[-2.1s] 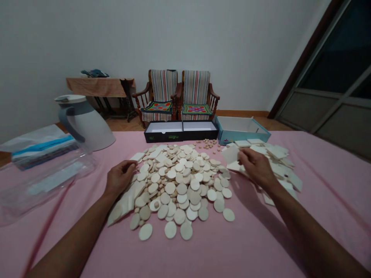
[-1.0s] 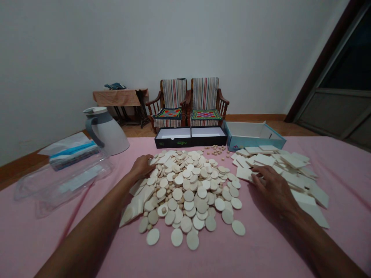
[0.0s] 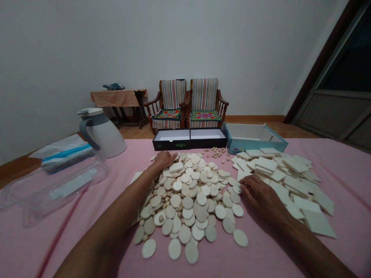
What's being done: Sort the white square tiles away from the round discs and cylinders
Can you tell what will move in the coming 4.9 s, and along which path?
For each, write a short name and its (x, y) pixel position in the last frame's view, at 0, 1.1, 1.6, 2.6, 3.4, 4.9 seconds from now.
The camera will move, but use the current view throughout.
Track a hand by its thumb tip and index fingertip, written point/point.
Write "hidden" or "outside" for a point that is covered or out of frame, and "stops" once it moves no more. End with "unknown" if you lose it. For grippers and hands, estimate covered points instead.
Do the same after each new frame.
small white square tile: (175, 158) (180, 160) (183, 162) hidden hidden hidden
bunch of white square tiles: (133, 212) (133, 212) (133, 212) (133, 212) (133, 212) (146, 180)
left hand: (177, 154)/(171, 161) (180, 157)/(174, 163) (185, 158)/(178, 162) (183, 165)/(183, 160) (157, 170)/(156, 162) (147, 188)/(151, 168)
right hand: (243, 185)/(240, 189) (240, 189)/(238, 191) (241, 190)/(237, 192) (241, 191)/(239, 195) stops

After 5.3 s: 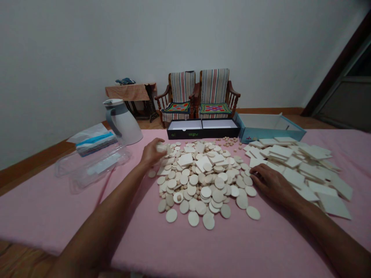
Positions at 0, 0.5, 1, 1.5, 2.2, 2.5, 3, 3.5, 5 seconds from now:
bunch of white square tiles: (162, 148) (195, 144) (194, 148) hidden hidden hidden hidden hidden hidden
small white square tile: hidden hidden hidden (169, 164) (174, 149) (210, 147) hidden hidden hidden
left hand: (166, 152)/(165, 143) (198, 143)/(194, 134) (165, 169)/(169, 159) (168, 176)/(175, 159) (171, 154)/(176, 150) (205, 150)/(211, 144) (181, 149)/(181, 147) (151, 151)/(153, 151) (154, 153)/(156, 154)
right hand: (253, 176)/(250, 176) (252, 176)/(250, 176) (253, 177)/(250, 177) (253, 177)/(250, 176) (253, 177)/(250, 177) (253, 177)/(251, 177) (252, 172)/(248, 167) (179, 203)/(170, 186) (167, 173)/(166, 166)

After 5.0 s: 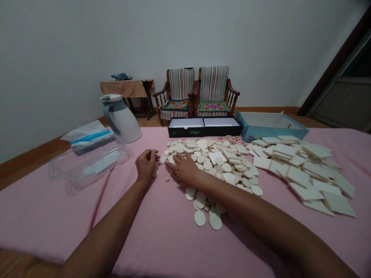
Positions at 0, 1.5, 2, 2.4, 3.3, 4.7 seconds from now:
left hand: (156, 151)/(158, 152) (199, 167)/(202, 154) (211, 201)/(213, 184) (199, 170)/(202, 166) (201, 181)/(204, 176) (200, 180)/(205, 173)
right hand: (171, 172)/(168, 165) (201, 163)/(200, 160) (224, 175)/(219, 173) (219, 185)/(218, 186) (203, 185)/(207, 176) (280, 149)/(292, 141)

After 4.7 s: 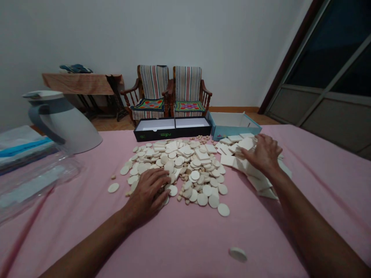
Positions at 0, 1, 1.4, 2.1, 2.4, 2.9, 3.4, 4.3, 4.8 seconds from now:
white square tile: hidden hidden hidden hidden hidden hidden (201, 155) (223, 164) (244, 143)
left hand: (167, 190)/(172, 182) (178, 198)/(185, 193) (229, 242)/(234, 234) (212, 199)/(212, 197) (183, 184)/(187, 181) (190, 207)/(189, 179) (187, 210)/(189, 188) (191, 208)/(203, 200) (191, 206)/(199, 201)
right hand: (240, 148)/(250, 140) (229, 183)/(231, 188) (230, 183)/(230, 187) (228, 183)/(229, 188) (228, 186)/(229, 189) (202, 193)/(200, 189) (201, 157)/(207, 153) (225, 169)/(224, 159) (243, 147)/(247, 143)

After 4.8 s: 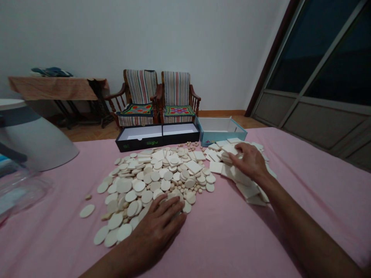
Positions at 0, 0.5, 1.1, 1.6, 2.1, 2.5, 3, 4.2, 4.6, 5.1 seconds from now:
white square tile: (199, 155) (199, 155) (208, 147) hidden hidden hidden hidden hidden hidden hidden
white square tile: hidden hidden (194, 155) (194, 155) (198, 150) (232, 138) hidden hidden hidden hidden
left hand: (178, 225)/(187, 217) (176, 223)/(186, 217) (173, 222)/(184, 214) (173, 220)/(184, 213) (172, 220)/(184, 213) (175, 218)/(185, 213) (172, 219)/(183, 212) (173, 220)/(183, 212) (172, 220)/(183, 210) (168, 220)/(183, 207)
right hand: (230, 154)/(234, 149) (208, 158)/(204, 152) (209, 153)/(207, 143) (206, 154)/(200, 148) (201, 155)/(199, 147) (227, 144)/(226, 137) (199, 165)/(200, 159) (193, 166)/(192, 165) (193, 170)/(191, 169) (186, 185)/(183, 181)

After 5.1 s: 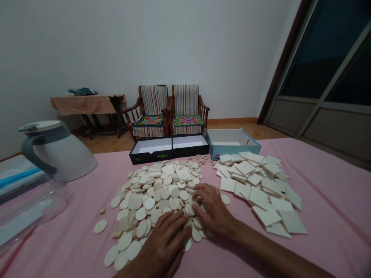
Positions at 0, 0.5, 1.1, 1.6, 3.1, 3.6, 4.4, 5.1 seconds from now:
white square tile: hidden (185, 175) (243, 158) hidden hidden hidden hidden hidden
white square tile: hidden hidden hidden hidden (189, 194) (251, 151) (249, 158) (249, 158)
left hand: (179, 243)/(194, 230) (180, 245)/(194, 231) (183, 244)/(195, 233) (176, 237)/(186, 226) (174, 233)/(182, 225) (174, 231)/(183, 223) (180, 242)/(189, 221) (179, 241)/(188, 221)
right hand: (197, 203)/(194, 199) (189, 183)/(183, 171) (241, 163)/(245, 152) (199, 217)/(192, 207) (194, 187)/(196, 186) (257, 151)/(257, 151) (194, 198)/(196, 184) (204, 188)/(205, 175)

